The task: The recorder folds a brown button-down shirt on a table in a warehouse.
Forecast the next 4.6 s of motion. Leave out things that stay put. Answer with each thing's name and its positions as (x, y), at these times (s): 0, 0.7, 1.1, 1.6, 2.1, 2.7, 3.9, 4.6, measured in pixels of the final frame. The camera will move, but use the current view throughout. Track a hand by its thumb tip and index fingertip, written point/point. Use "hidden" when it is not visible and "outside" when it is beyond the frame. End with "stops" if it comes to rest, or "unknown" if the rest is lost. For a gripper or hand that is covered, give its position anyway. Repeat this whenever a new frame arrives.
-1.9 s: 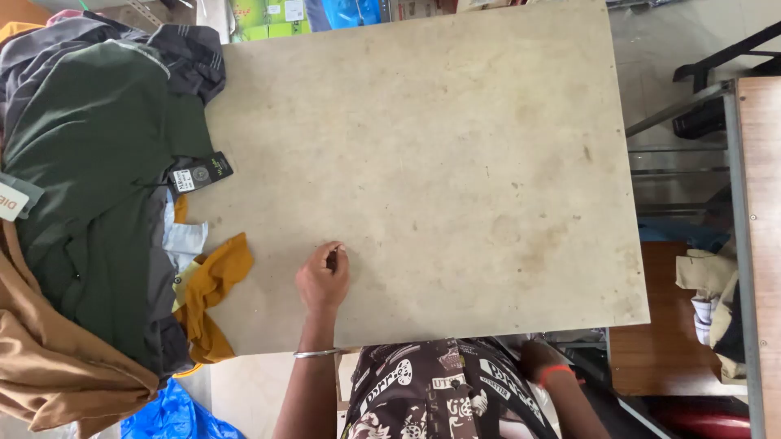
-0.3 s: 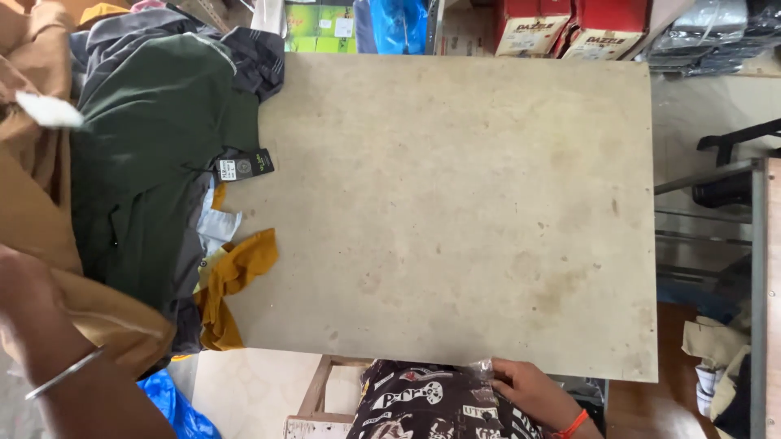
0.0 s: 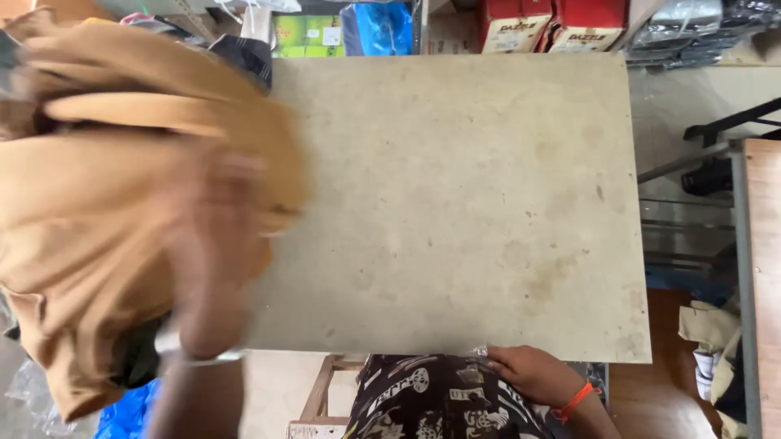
brown button-down shirt: (128, 183) (410, 229) (408, 232) (430, 237) (443, 237) (465, 223) (462, 237) (458, 244)
left hand: (245, 183)/(249, 181) (362, 266)/(333, 229) (333, 280)/(311, 253) (363, 308)/(357, 296) (343, 154)/(319, 140) (410, 144)/(413, 136) (450, 195)/(446, 191) (454, 213)/(454, 199)
right hand: (491, 369)/(483, 359) (499, 356)/(491, 338) (510, 320)/(505, 303) (582, 247)/(592, 234) (500, 262)/(512, 218) (532, 178)/(526, 174) (481, 209)/(488, 207) (470, 225)/(474, 223)

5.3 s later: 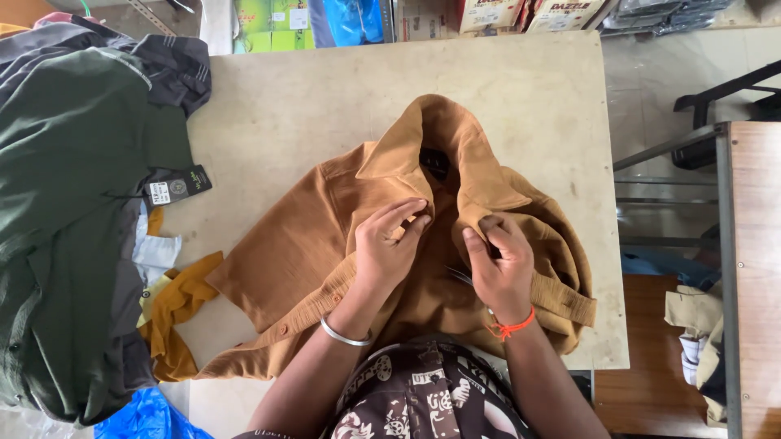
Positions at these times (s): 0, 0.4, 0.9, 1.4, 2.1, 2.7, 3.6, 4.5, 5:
left hand: (426, 218)/(422, 202) (432, 223)/(429, 206) (429, 235)/(436, 213) (432, 238)/(436, 215) (435, 244)/(436, 225) (427, 253)/(440, 239) (427, 234)/(422, 235) (420, 239)/(420, 234) (422, 238)/(426, 226)
right hand: (468, 231)/(474, 227) (473, 247)/(474, 226) (461, 241)/(467, 225) (445, 249)/(455, 230) (466, 255)/(485, 265) (453, 248)/(465, 254) (447, 246)/(444, 239) (438, 243)/(442, 235) (435, 247)/(436, 239)

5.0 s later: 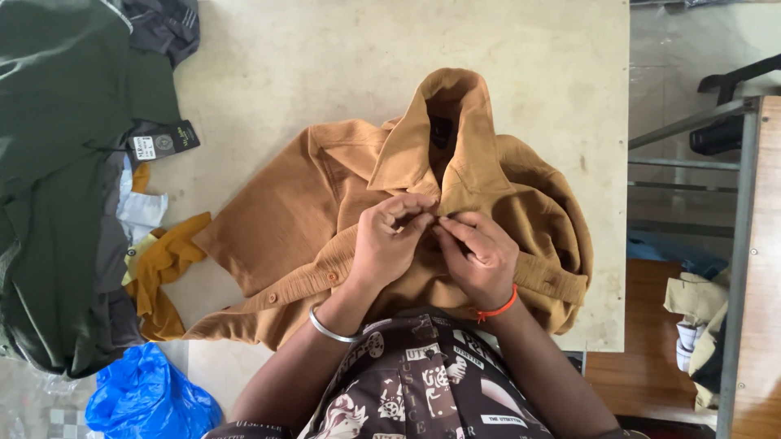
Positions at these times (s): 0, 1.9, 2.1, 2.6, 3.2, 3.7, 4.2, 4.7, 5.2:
brown button-down shirt: (427, 244) hidden (422, 149) (416, 157) (397, 157) (399, 156) (401, 154) (410, 158) (409, 159)

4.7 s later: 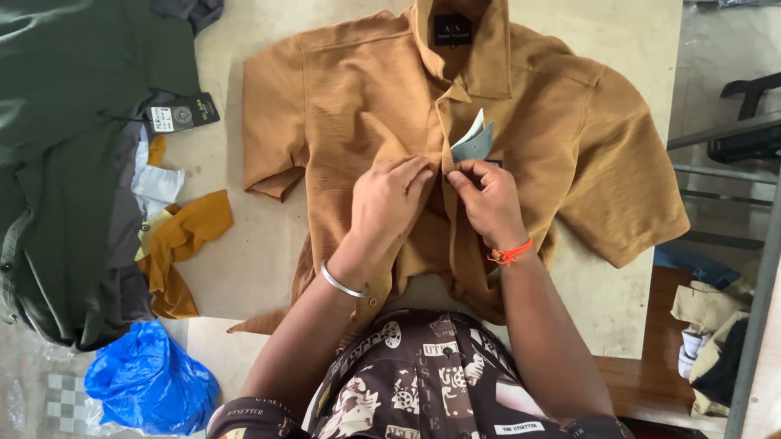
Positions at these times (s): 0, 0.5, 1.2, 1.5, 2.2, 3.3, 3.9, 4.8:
brown button-down shirt: (437, 165) (435, 166) (434, 167) (435, 165) (434, 167) (430, 171) (451, 174) (455, 182)
left hand: (426, 171)/(425, 160) (429, 175)/(428, 161) (423, 180)/(429, 161) (428, 177)/(430, 161) (434, 177)/(427, 163) (420, 173)/(423, 169) (435, 185)/(436, 183) (440, 188)/(448, 183)
right hand: (452, 174)/(450, 176) (449, 174)/(449, 170) (444, 173)/(446, 165) (448, 174)/(449, 165) (440, 182)/(440, 171) (432, 186)/(436, 165) (456, 194)/(457, 185) (449, 199)/(465, 189)

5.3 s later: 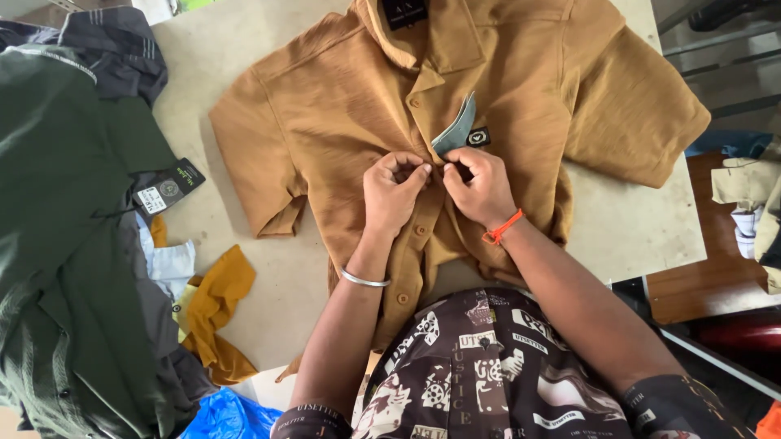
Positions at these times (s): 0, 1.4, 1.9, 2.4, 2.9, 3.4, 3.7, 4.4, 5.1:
brown button-down shirt: (433, 161) (431, 160) (429, 160) (429, 160) (427, 162) (433, 161) (430, 160) (429, 160) (425, 176)
left hand: (426, 167)/(422, 163) (422, 168)/(415, 171) (419, 172)/(416, 170) (426, 169)/(420, 157) (419, 169)/(420, 161) (428, 167)/(421, 161) (426, 168)/(420, 165) (405, 163)/(399, 151) (279, 133)/(263, 122)
right hand: (448, 166)/(449, 160) (443, 171)/(440, 163) (434, 175)/(438, 164) (434, 172)/(435, 164) (433, 176)/(437, 169) (441, 167)/(444, 162) (440, 169)/(444, 165) (471, 151)/(468, 142) (606, 68)/(611, 66)

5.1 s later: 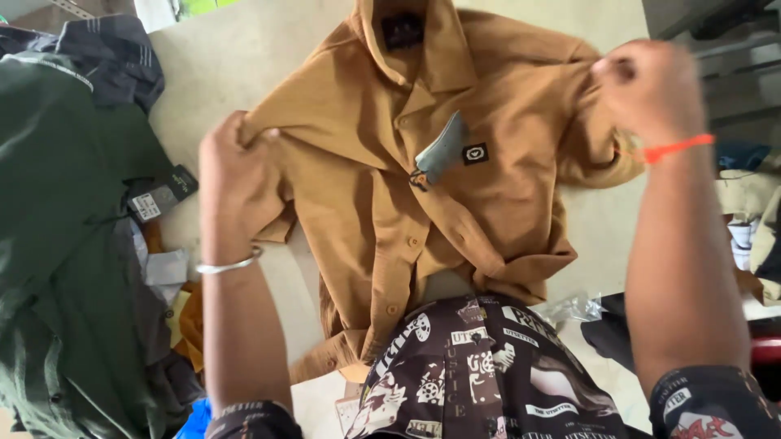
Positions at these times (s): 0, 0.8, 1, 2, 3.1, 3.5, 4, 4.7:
brown button-down shirt: (421, 177) (404, 97) (386, 83) (380, 103) (387, 116) (392, 123) (380, 112) (383, 114)
left hand: (275, 132)/(260, 120) (105, 28)/(84, 17) (262, 92)/(204, 48) (404, 255)/(371, 229) (456, 273)/(454, 276) (434, 266)/(421, 273) (366, 119)/(370, 96) (379, 112)/(378, 95)

